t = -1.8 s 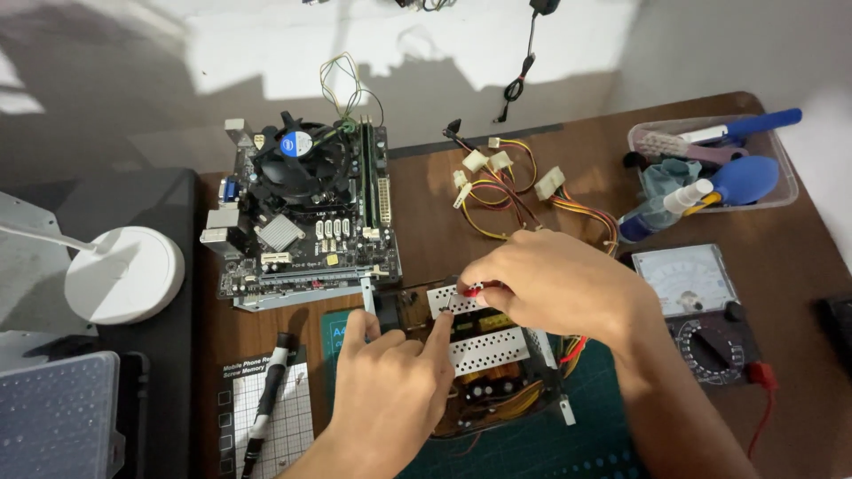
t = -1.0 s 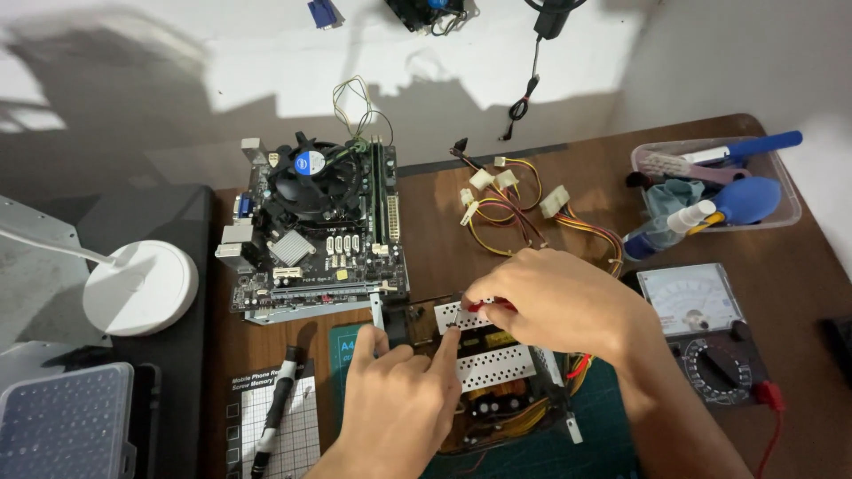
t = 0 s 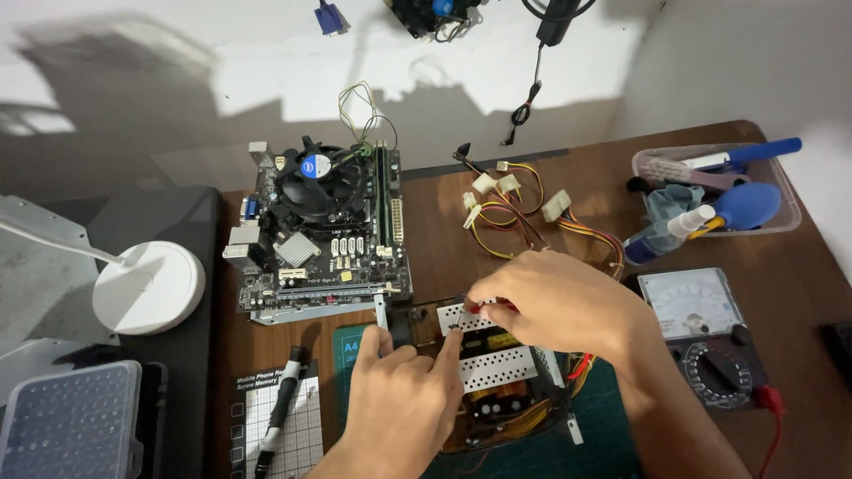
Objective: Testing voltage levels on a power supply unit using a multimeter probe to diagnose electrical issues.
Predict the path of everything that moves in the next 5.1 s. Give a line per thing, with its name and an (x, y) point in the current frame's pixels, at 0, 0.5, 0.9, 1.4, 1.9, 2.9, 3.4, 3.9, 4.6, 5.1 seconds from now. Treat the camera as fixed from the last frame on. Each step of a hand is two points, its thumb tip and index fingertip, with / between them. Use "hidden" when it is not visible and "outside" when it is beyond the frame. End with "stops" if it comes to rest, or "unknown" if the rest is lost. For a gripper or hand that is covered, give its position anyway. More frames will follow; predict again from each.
red multimeter probe: (477, 307) (478, 307) (478, 308) (481, 307) (479, 307) (477, 310) (478, 310) (494, 306) (483, 317) (484, 317)
right hand: (494, 307)/(492, 324) (493, 310)/(493, 326) (495, 307)/(495, 325) (489, 312)/(488, 323) (497, 308)/(495, 326) (495, 308)/(511, 325) (498, 303)/(519, 322) (519, 304)/(536, 315) (498, 317)/(520, 331) (500, 314)/(522, 328)

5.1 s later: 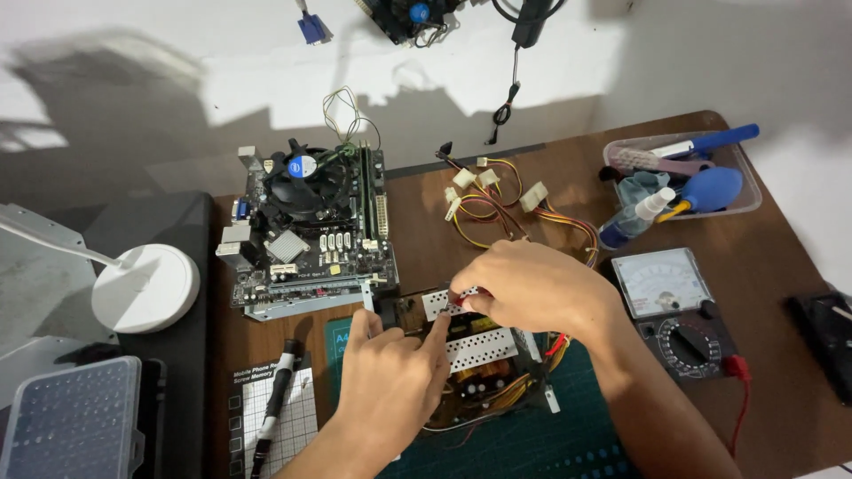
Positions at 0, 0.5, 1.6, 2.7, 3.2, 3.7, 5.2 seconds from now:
red multimeter probe: (463, 299) (469, 290) (481, 322) (485, 313) (486, 324) (483, 324) (489, 317)
black multimeter probe: (445, 313) (457, 321) (435, 369) (443, 357) (447, 364) (445, 364) (451, 357)
left hand: (437, 350)/(447, 317) (438, 360)/(456, 329) (397, 377)/(405, 429) (423, 369)/(409, 415) (414, 376)/(407, 420) (414, 375)/(408, 417) (435, 368)/(432, 379)
right hand: (478, 296)/(498, 307) (470, 296)/(475, 309) (481, 332)/(478, 346) (484, 320)/(474, 336) (487, 335)/(472, 344) (482, 335)/(471, 345) (497, 323)/(477, 336)

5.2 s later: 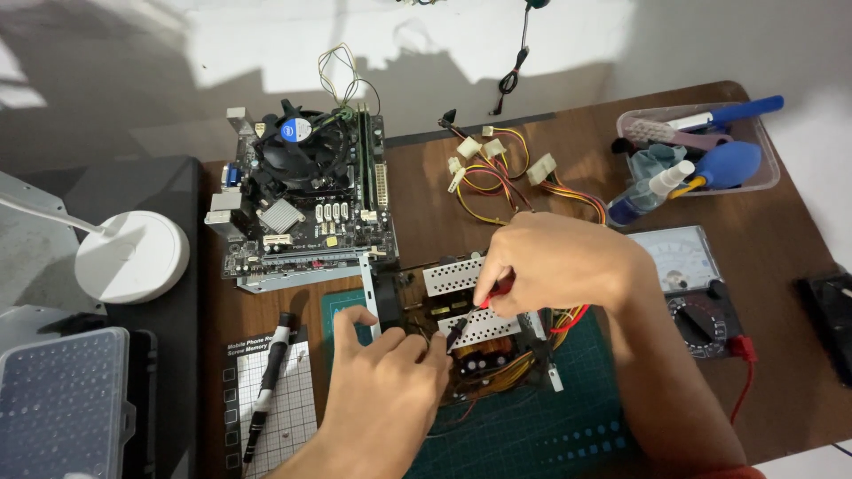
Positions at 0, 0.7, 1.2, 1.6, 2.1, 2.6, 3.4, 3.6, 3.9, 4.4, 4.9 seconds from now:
red multimeter probe: (495, 293) (501, 301) (500, 302) (478, 261) (476, 273) (474, 271) (482, 273) (479, 270) stops
black multimeter probe: (454, 333) (463, 337) (463, 337) (426, 302) (431, 299) (435, 298) (441, 292) stops
left hand: (438, 344)/(434, 354) (447, 352)/(440, 353) (448, 353)/(439, 352) (424, 325)/(419, 323) (395, 325)/(409, 342) (399, 324)/(415, 327) (431, 317)/(433, 301) (429, 318)/(435, 299) (428, 315)/(435, 300) (426, 316)/(433, 299) (410, 322)/(429, 299)
right hand: (503, 299)/(481, 312) (508, 313)/(494, 318) (507, 311)/(494, 319) (484, 271)/(466, 266) (474, 279)/(513, 270) (473, 278)/(511, 275) (499, 276)/(522, 270) (490, 273)/(507, 289) (493, 271)/(517, 278) (494, 269)/(520, 275) (487, 267)/(467, 277)

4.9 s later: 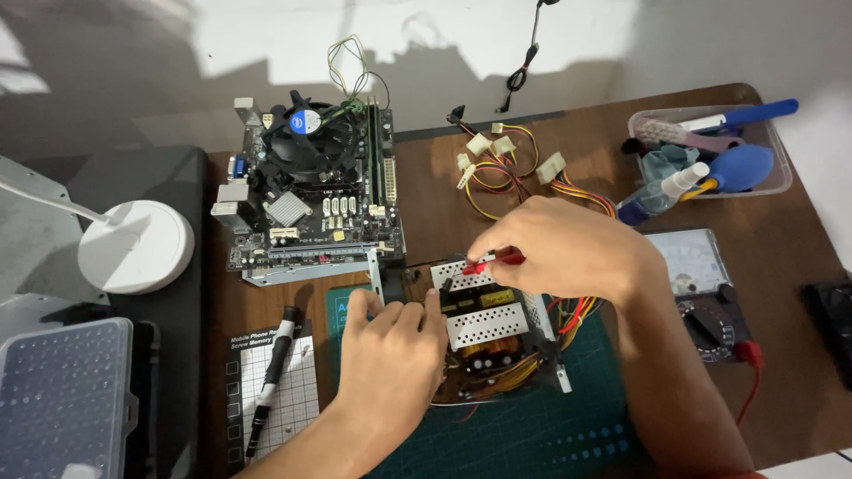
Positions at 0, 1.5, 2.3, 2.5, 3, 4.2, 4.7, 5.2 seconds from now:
red multimeter probe: (487, 265) (492, 269) (504, 262) (502, 266) (494, 267) (507, 261) (504, 261) (496, 261)
black multimeter probe: (446, 286) (455, 286) (460, 286) (460, 287) (458, 285) (466, 285) (462, 283) (455, 281)
left hand: (416, 319)/(436, 296) (439, 312)/(445, 289) (411, 314)/(450, 283) (411, 315)/(452, 284) (438, 311)/(449, 285) (449, 314)/(455, 283) (443, 310)/(450, 285) (438, 308)/(443, 284)
right hand: (497, 266)/(475, 275) (503, 270)/(494, 274) (509, 269)/(504, 267) (506, 274)/(500, 275) (503, 268)/(497, 274) (509, 267)/(506, 267) (511, 266)/(502, 267) (500, 267)/(499, 271)

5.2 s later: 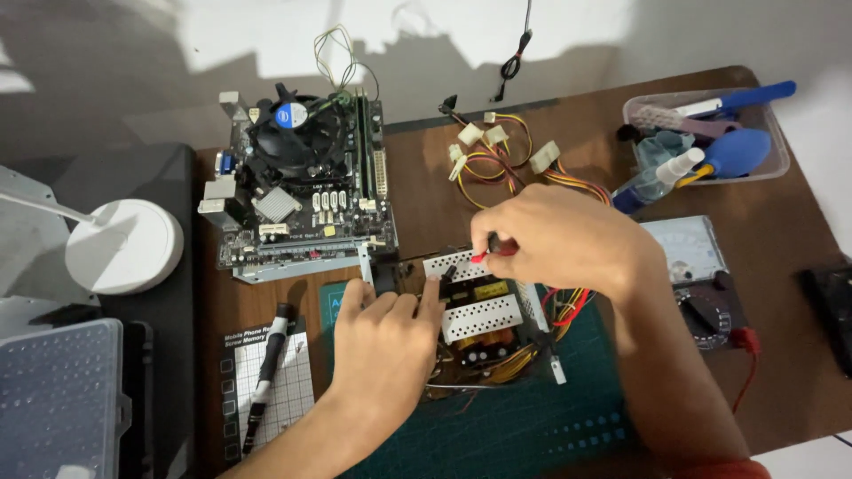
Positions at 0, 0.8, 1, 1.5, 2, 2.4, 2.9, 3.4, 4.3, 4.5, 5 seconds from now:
red multimeter probe: (489, 254) (482, 253) (480, 253) (482, 255) (479, 257) (480, 256) (477, 259) (475, 258) (475, 256) (473, 260) (467, 260)
left hand: (431, 302)/(435, 278) (409, 312)/(434, 280) (405, 318)/(439, 274) (435, 309)/(446, 283) (432, 308)/(443, 285) (433, 309)/(442, 286) (427, 307)/(437, 290) (431, 306)/(438, 288) (419, 307)/(432, 291) stops
right hand: (492, 260)/(492, 264) (481, 260)/(484, 262) (477, 262)/(482, 260) (480, 262)/(481, 263) (479, 263)/(483, 265) (478, 264)/(485, 264) (474, 265)/(475, 263) (471, 265)/(471, 259) (473, 265)/(473, 260) (470, 265)/(468, 262) (466, 267)/(465, 261)

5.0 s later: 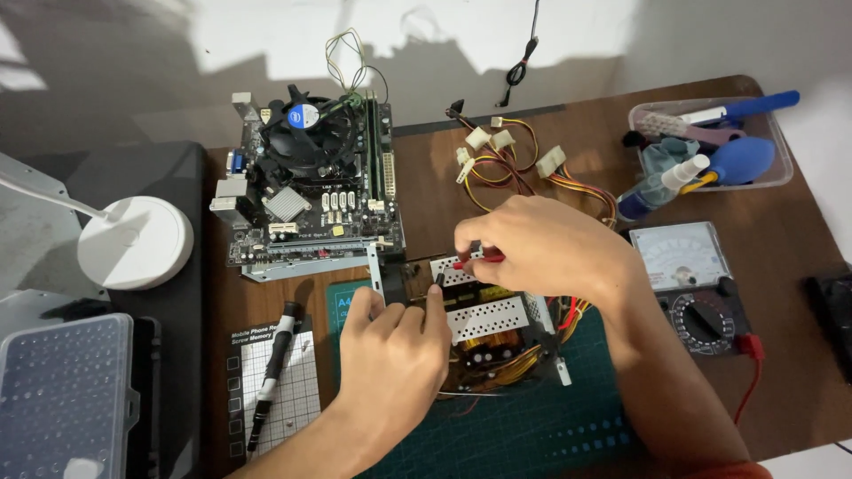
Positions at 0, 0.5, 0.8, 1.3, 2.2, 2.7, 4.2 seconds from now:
red multimeter probe: (474, 262) (474, 259) (475, 260) (466, 260) (466, 261) (483, 254) (493, 290)
black multimeter probe: (439, 279) (433, 280) (434, 281) (431, 280) (432, 280) (458, 295) (450, 324)
left hand: (427, 307)/(437, 293) (416, 308)/(436, 292) (413, 308)/(436, 293) (407, 310)/(432, 293) (405, 314)/(432, 292) (443, 325)/(450, 302) (439, 345)/(422, 357)
right hand: (473, 269)/(472, 263) (478, 266)/(475, 266) (474, 266)/(471, 262) (471, 267)/(469, 263) (471, 265)/(465, 257) (491, 252)/(492, 262) (492, 296)/(480, 309)

